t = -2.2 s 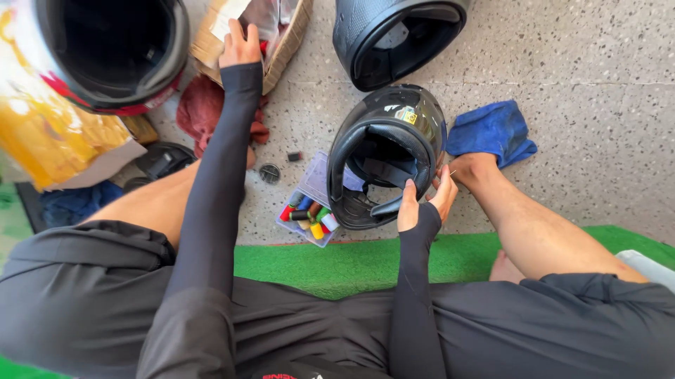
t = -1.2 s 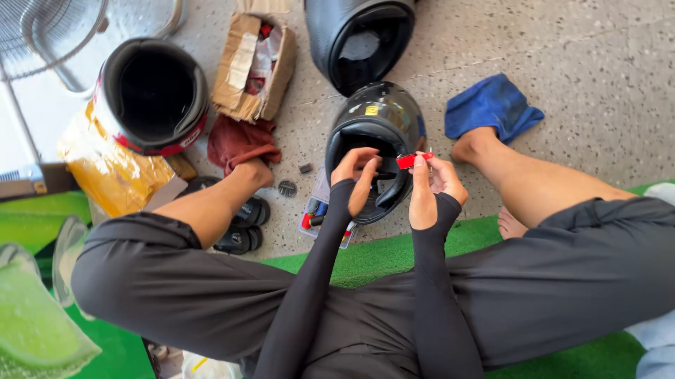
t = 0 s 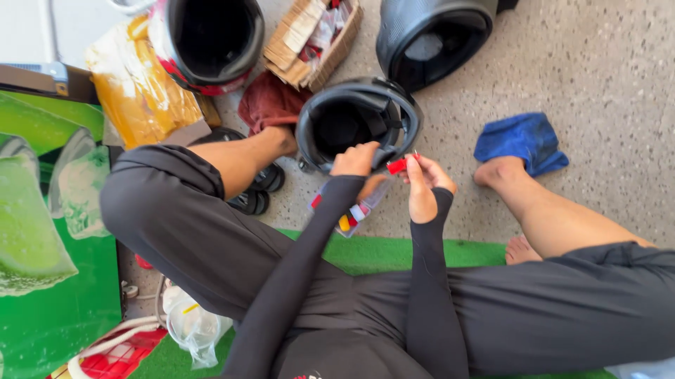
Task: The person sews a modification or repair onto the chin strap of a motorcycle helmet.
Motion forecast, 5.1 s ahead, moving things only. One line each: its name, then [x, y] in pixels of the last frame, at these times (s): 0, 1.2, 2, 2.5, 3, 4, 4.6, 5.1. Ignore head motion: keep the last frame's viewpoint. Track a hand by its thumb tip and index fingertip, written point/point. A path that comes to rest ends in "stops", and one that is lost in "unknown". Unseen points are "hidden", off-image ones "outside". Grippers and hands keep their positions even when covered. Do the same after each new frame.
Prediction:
glossy black helmet with yellow sticker: [358, 126] [399, 125] stops
red and black strap buckle: [401, 165] [406, 164] [407, 162] [400, 152] [402, 151] [393, 163] [404, 182] [413, 200]
left hand: [384, 175]/[376, 145] [372, 163]/[388, 174] [394, 183]/[406, 183] [391, 185]/[400, 180] [388, 185]/[403, 178] [392, 190]/[400, 185] [387, 189]/[386, 189] [393, 183]/[373, 187]
right hand: [411, 161]/[408, 156] [420, 170]/[424, 162] [414, 186]/[412, 164] [412, 176]/[413, 164] [412, 186]/[404, 167] [411, 185]/[412, 174] [412, 190]/[415, 160] [398, 213]/[408, 187]

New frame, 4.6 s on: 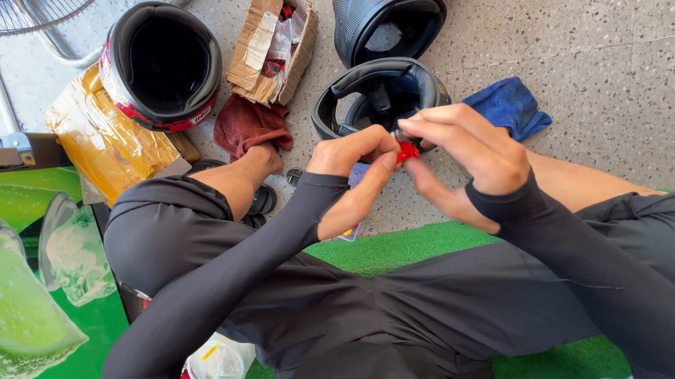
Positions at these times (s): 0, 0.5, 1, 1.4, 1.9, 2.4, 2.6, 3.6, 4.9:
glossy black helmet with yellow sticker: [382, 103] [382, 103] [382, 103] [382, 103] [382, 103] [390, 99] [392, 111] [370, 124] [357, 88]
red and black strap buckle: [406, 147] [418, 164] [440, 151] [566, 65] [551, 55] [521, 38] [525, 34] [484, 120] [381, 120]
red buckle tongue: hidden [393, 161] [410, 155] [397, 165] hidden hidden hidden hidden hidden
left hand: [391, 159]/[390, 160] [396, 153]/[376, 162] [404, 150]/[386, 157] [392, 157]/[380, 166] [257, 77]/[245, 72] [382, 121]/[375, 122] [381, 128]/[388, 115] [371, 150]/[369, 140] [365, 120]/[366, 113]
right hand: [415, 154]/[414, 121] [407, 180]/[412, 151] [422, 174]/[426, 144] [483, 144]/[525, 102] [558, 55]/[521, 73] [515, 49]/[497, 52] [514, 47]/[501, 52] [496, 114]/[464, 119] [375, 125]/[376, 116]

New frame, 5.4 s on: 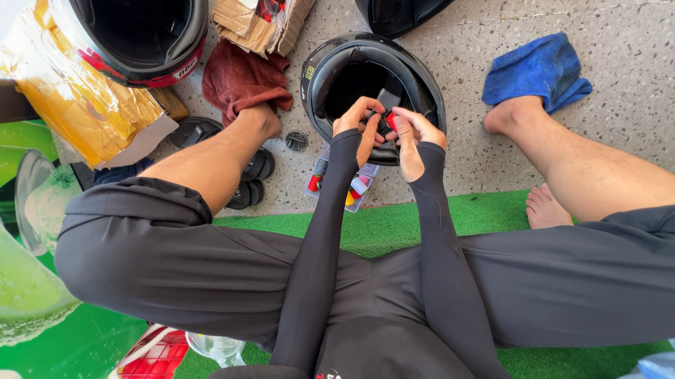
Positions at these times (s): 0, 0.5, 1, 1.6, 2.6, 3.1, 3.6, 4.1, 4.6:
left hand: [379, 115]/[381, 110] [384, 120]/[383, 112] [381, 120]/[383, 111] [382, 119]/[380, 112] [386, 120]/[385, 119] [391, 121]/[385, 120] [390, 119]/[384, 118] stops
right hand: [396, 119]/[394, 109] [398, 119]/[400, 103] [406, 112]/[405, 100] [391, 123]/[400, 101] [393, 124]/[399, 100] [398, 122]/[399, 103] [401, 119]/[403, 110] [405, 119]/[401, 112] [419, 90]/[430, 77]

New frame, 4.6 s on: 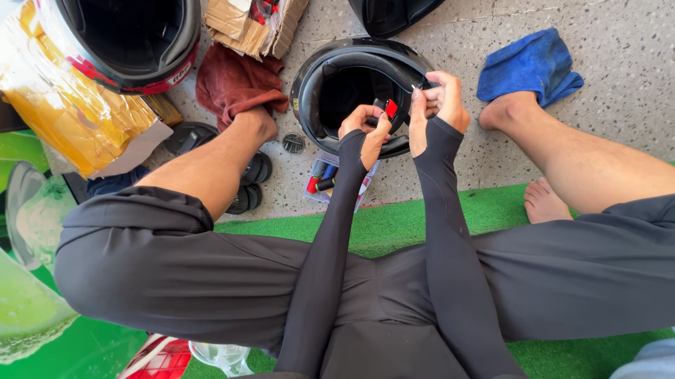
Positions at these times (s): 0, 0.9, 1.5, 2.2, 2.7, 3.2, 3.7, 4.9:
red and black strap buckle: [390, 108] [393, 108] [395, 108] [392, 109] [392, 113] [390, 117] [393, 119] [396, 122]
left hand: [387, 116]/[382, 115] [413, 140]/[401, 126] [387, 114]/[384, 114] [386, 117]/[385, 116] [390, 122]/[387, 123] [387, 123]/[382, 124] [389, 126]/[384, 125] [399, 133]/[400, 106]
right hand: [419, 90]/[430, 77] [409, 80]/[420, 70] [410, 133]/[400, 127] [398, 120]/[398, 106] [393, 123]/[398, 117] [397, 124]/[396, 118] [394, 128]/[394, 122] [401, 127]/[405, 122]

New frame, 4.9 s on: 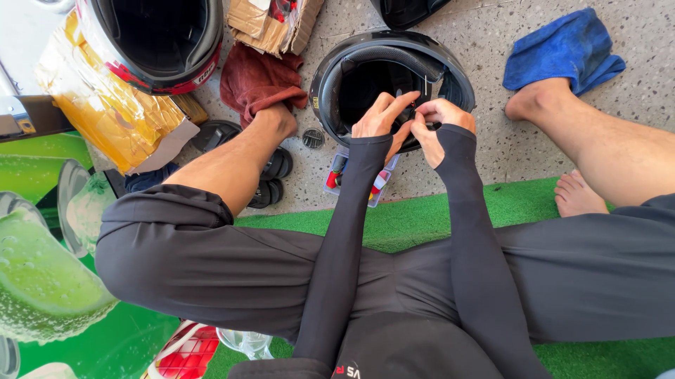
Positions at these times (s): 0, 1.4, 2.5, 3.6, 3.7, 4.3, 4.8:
red and black strap buckle: [411, 112] [408, 102] [391, 104] [397, 119] stops
left hand: [414, 123]/[415, 95] [414, 114]/[399, 108] [392, 110]/[394, 113] [397, 119]/[399, 121] [395, 118]/[398, 121] [388, 118]/[392, 120] [395, 116]/[398, 120]

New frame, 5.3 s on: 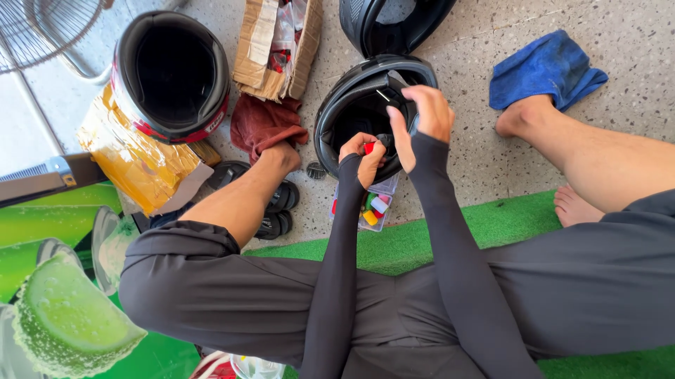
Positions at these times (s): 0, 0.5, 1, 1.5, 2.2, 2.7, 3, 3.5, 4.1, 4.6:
glossy black helmet with yellow sticker: [376, 116] [380, 118] [380, 115] [376, 114] [370, 110] [370, 110] [372, 111] [376, 114] [369, 107] [367, 104]
red and black strap buckle: [370, 147] [370, 145] [369, 144] [369, 149] [364, 160] [363, 159] [369, 163] [370, 160] [369, 146] [380, 136]
sewing needle with thread: [383, 95] [399, 97] [403, 137] [405, 135] [393, 141] [389, 143] [391, 147] hidden hidden hidden
left hand: [381, 142]/[379, 145] [380, 140]/[377, 142] [379, 142]/[373, 139] [380, 146]/[373, 141] [373, 151]/[365, 146] [371, 150]/[364, 148] [379, 154]/[370, 150] [377, 155]/[375, 145] [368, 149]/[374, 137] [381, 139]/[383, 129]
right hand: [393, 111]/[403, 100] [401, 106]/[406, 108] [400, 147]/[403, 148] [397, 146]/[401, 148] [389, 153]/[390, 153] [386, 152]/[387, 152] [386, 153]/[385, 154] [386, 151]/[384, 149] [389, 141]/[383, 135] [409, 113]/[412, 118]

